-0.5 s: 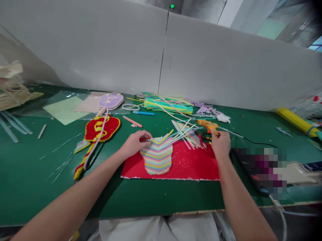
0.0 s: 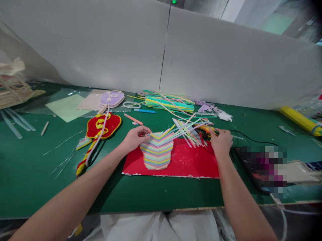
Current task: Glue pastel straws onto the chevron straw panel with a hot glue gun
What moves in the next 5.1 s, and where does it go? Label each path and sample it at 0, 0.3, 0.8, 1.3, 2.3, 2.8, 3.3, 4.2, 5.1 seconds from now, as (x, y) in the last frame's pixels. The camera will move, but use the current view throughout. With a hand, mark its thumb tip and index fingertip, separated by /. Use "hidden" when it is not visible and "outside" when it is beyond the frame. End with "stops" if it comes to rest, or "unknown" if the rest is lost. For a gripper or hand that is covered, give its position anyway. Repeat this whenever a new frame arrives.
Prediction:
left hand: (152, 138)/(150, 134) (152, 136)/(150, 132) (155, 135)/(154, 134) (156, 135)/(153, 137) (154, 140)/(154, 133) (152, 139)/(154, 133) (156, 141)/(159, 129) (164, 159)/(167, 143) (156, 144)/(163, 138)
right hand: (212, 129)/(213, 130) (195, 126)/(188, 136) (167, 138)/(167, 131) (168, 139)/(168, 130) (176, 132)/(177, 131) (185, 128)/(189, 133) (192, 128)/(199, 118) (172, 139)/(168, 131) (168, 108)/(169, 104)

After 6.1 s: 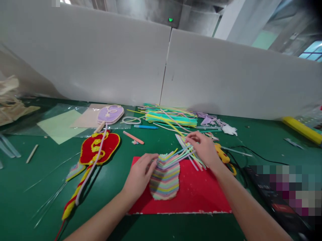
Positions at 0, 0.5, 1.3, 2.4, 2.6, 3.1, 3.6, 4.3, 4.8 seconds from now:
yellow straw: (176, 130) (169, 163) (163, 166) (168, 127) (165, 129) stops
bright yellow straw: hidden hidden hidden hidden hidden hidden hidden (171, 103) (166, 84)
left hand: (156, 161)/(160, 157) (156, 157)/(157, 154) (181, 206)/(170, 175) (171, 187)/(171, 165) (170, 187)/(170, 164) (171, 191)/(171, 166) (170, 189)/(171, 167) stops
right hand: (188, 137)/(187, 139) (184, 167)/(180, 166) (176, 173)/(175, 176) (178, 124)/(177, 125) (170, 122)/(167, 123) (171, 122)/(169, 122) (172, 119)/(172, 118) (179, 98)/(179, 100) (181, 89)/(182, 92)

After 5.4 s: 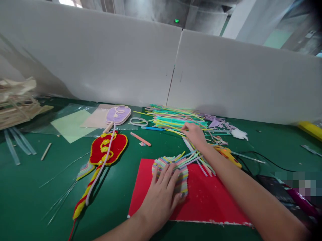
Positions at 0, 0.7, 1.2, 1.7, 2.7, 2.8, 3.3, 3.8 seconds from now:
long pale yellow straw: hidden (169, 111) (170, 104) (158, 134) (148, 159) (148, 161) (149, 164) (183, 160)
left hand: (178, 192)/(182, 173) (186, 207)/(190, 182) (189, 210)/(191, 186) (175, 180)/(177, 164) (161, 155)/(163, 154) (162, 157)/(164, 156) (168, 164)/(168, 160) (147, 145)/(144, 142)
right hand: (183, 130)/(183, 131) (170, 117)/(171, 113) (176, 112)/(177, 112) (191, 128)/(190, 130) (190, 130)/(187, 133) (188, 127)/(186, 128) (176, 165)/(173, 164) (205, 165)/(202, 167)

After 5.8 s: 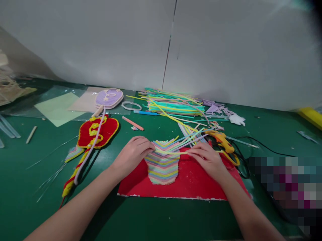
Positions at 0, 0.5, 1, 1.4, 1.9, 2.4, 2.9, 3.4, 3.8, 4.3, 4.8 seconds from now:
long pale yellow straw: (185, 153) (185, 161) (182, 156) (184, 161) (182, 164) (185, 163) (185, 163) (185, 162) (184, 158) stops
left hand: (153, 149)/(155, 151) (158, 156)/(161, 159) (159, 160)/(162, 161) (160, 162)/(166, 160) (165, 169)/(166, 170) (176, 185)/(164, 157) (171, 178)/(156, 155) (171, 177)/(156, 155) (172, 177)/(157, 154) (171, 179)/(157, 154) (170, 179)/(161, 155)
right hand: (191, 154)/(186, 153) (178, 161)/(173, 157) (172, 160)/(167, 159) (171, 162)/(169, 163) (171, 166)/(168, 168) (172, 161)/(170, 161) (169, 161)/(168, 161) (170, 160)/(167, 158) (171, 158)/(168, 158) (171, 158)/(169, 157) (173, 157)/(172, 157)

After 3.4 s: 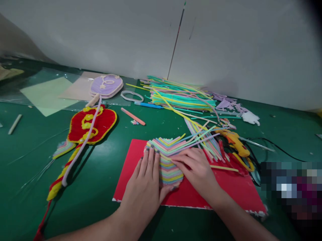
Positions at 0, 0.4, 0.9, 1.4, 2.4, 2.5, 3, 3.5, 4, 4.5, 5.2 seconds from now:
long pale yellow straw: (192, 165) (191, 160) (190, 160) (190, 159) (181, 130) (179, 129) (177, 131) (179, 134) (180, 115) (176, 126) (173, 127)
left hand: (177, 184)/(159, 154) (177, 184)/(160, 154) (176, 185)/(160, 154) (174, 184)/(164, 155) (157, 151)/(154, 144) (158, 152)/(154, 144) (156, 146)/(161, 142) (157, 146)/(160, 136) (155, 145)/(157, 135) stops
right hand: (175, 162)/(171, 160) (176, 159)/(172, 159) (176, 160)/(174, 158) (179, 158)/(177, 158) (184, 128)/(183, 131) (179, 127)/(179, 131) (176, 131)/(175, 133) (179, 133)/(178, 136) (173, 112)/(172, 114) (167, 115)/(167, 116) (165, 125)/(166, 126)

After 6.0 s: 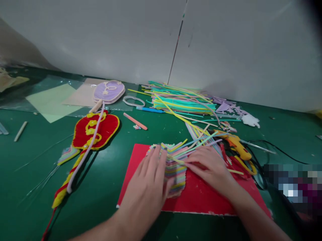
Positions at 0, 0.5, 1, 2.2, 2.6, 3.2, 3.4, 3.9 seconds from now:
left hand: (171, 176)/(167, 153) (179, 193)/(162, 161) (178, 191)/(160, 160) (178, 188)/(161, 159) (175, 188)/(162, 159) (175, 187)/(161, 159) (174, 187)/(161, 159) (174, 187)/(164, 159)
right hand: (187, 165)/(185, 165) (181, 169)/(179, 171) (180, 169)/(179, 171) (179, 168)/(178, 170) (181, 165)/(178, 166) (177, 165)/(174, 164) (175, 164)/(172, 164) (175, 164)/(172, 165)

